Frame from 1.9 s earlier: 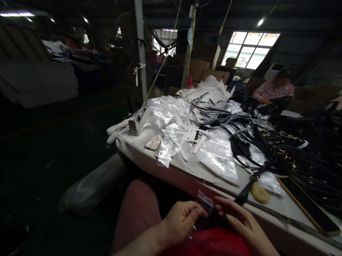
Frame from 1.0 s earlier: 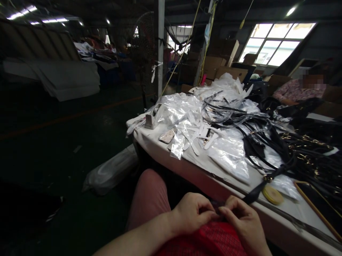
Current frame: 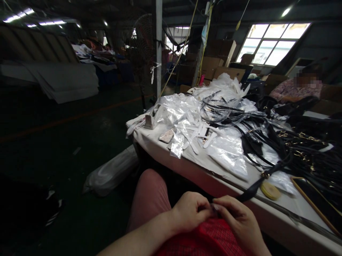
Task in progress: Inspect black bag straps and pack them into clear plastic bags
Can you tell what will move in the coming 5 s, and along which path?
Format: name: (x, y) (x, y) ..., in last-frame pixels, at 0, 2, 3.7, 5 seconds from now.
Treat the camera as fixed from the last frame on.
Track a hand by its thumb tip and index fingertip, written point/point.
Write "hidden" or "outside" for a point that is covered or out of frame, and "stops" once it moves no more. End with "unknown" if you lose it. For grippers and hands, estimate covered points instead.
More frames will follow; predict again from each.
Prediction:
black bag strap with gold clasps: hidden hidden (261, 163) (285, 171)
long clear plastic sleeve: (213, 209) hidden (217, 197) (211, 200)
black bag strap with gold buckle: (264, 176) (272, 172) (259, 187) (259, 187)
left hand: (216, 213)/(212, 219) (224, 217)/(223, 215) (222, 205)/(219, 212) (212, 206)/(211, 210)
right hand: (216, 207)/(217, 212) (254, 189)/(246, 191) (239, 168)/(229, 173) unknown

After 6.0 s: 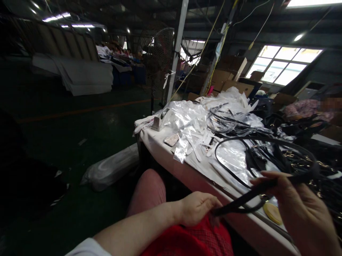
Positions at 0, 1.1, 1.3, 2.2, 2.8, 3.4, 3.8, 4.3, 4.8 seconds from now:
black bag strap with gold clasps: (299, 179) (307, 172) (262, 173) (295, 151) (261, 145) (232, 162) (224, 165) (225, 166) (226, 171)
long clear plastic sleeve: (214, 218) (212, 200) (218, 194) hidden hidden hidden hidden hidden hidden
left hand: (218, 199)/(226, 217) (225, 187)/(228, 195) (225, 179)/(229, 188) (234, 178)/(235, 180) (234, 153)/(235, 160) (224, 158)/(226, 166) (218, 161)/(220, 169) (216, 161)/(219, 169) (219, 163)/(220, 170)
right hand: (268, 178)/(258, 176) (281, 170)/(269, 164) (251, 172)/(241, 167) (289, 149)/(279, 144) (256, 140)/(248, 139) (237, 149)/(229, 146) (230, 161)/(226, 156) (233, 160)/(226, 151) (241, 158)/(232, 153)

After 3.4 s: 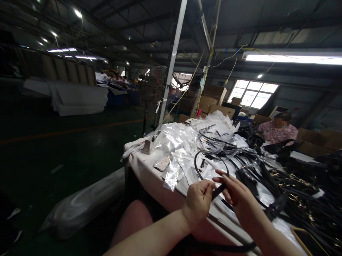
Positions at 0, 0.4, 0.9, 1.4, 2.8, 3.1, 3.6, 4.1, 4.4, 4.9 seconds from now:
black bag strap with gold clasps: (221, 188) (214, 192) (215, 194) (217, 199) (220, 207) (221, 211) (229, 207) (231, 202) (234, 206) (232, 203)
long clear plastic sleeve: hidden hidden hidden hidden hidden hidden (213, 215) (199, 242) (201, 243) (200, 244)
left hand: (213, 184)/(217, 193) (208, 188)/(211, 197) (206, 188)/(210, 197) (209, 190)/(212, 198) (211, 195)/(212, 206) (213, 198)/(214, 209) (219, 196)/(219, 208) (238, 184)/(237, 194) (250, 230)/(236, 196) (256, 232)/(238, 207)
right hand: (224, 175)/(217, 171) (218, 188)/(215, 182) (221, 186)/(215, 176) (229, 183)/(221, 177) (223, 201)/(220, 201) (230, 197)/(228, 197) (251, 194)/(246, 186) (245, 184)/(239, 177) (251, 186)/(252, 183) (250, 192)/(248, 192)

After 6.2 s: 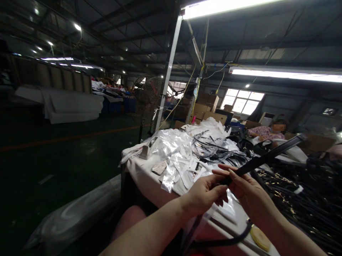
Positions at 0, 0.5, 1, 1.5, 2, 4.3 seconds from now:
black bag strap with gold clasps: (224, 182) (229, 201) (222, 195) (222, 183) (221, 175) hidden
long clear plastic sleeve: (195, 226) (206, 228) (194, 225) (196, 222) (196, 223) hidden
left hand: (232, 188)/(234, 185) (222, 196)/(223, 204) (225, 184)/(226, 193) (232, 180)/(230, 185) (220, 170)/(225, 182) unknown
right hand: (231, 169)/(221, 165) (254, 154)/(236, 158) (243, 157)/(226, 157) (241, 149)/(225, 148) (229, 155)/(215, 152) unknown

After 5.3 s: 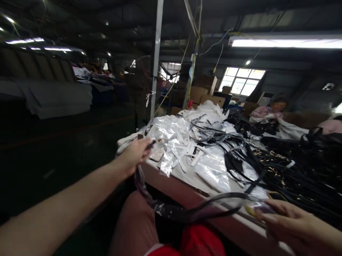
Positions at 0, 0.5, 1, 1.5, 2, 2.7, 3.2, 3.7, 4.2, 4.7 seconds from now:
black bag strap with gold clasps: (179, 213) (198, 165) (210, 135) (205, 131) stops
long clear plastic sleeve: (179, 213) (197, 165) (208, 134) (203, 130) stops
black bag strap with gold buckle: (247, 193) (247, 193) (247, 193) (245, 191) (242, 192) (242, 167) (236, 173) (232, 182) (243, 179) (243, 179)
left hand: (152, 138)/(151, 146) (174, 166)/(180, 171) (164, 180)/(166, 182) (184, 206)/(183, 210) (189, 226)/(190, 227) (201, 207)/(196, 213) (237, 179)/(239, 189) (242, 182)/(241, 173) (211, 214)/(213, 202) (187, 210)/(191, 207)

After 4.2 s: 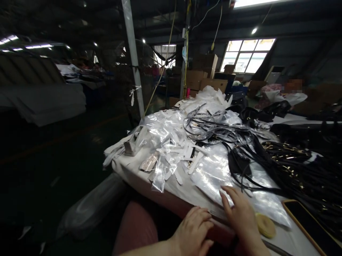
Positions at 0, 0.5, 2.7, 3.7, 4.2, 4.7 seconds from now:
long clear plastic sleeve: hidden (209, 169) (168, 249) (180, 214) (87, 210) (101, 177)
left hand: (212, 248)/(215, 229) (183, 240)/(188, 237) (95, 178)/(103, 190) (160, 198)/(170, 212) unknown
right hand: (223, 194)/(221, 189) (201, 172)/(199, 173) (163, 237)/(170, 252) (179, 231)/(178, 211) (170, 242)/(170, 247) (173, 253)/(174, 250)

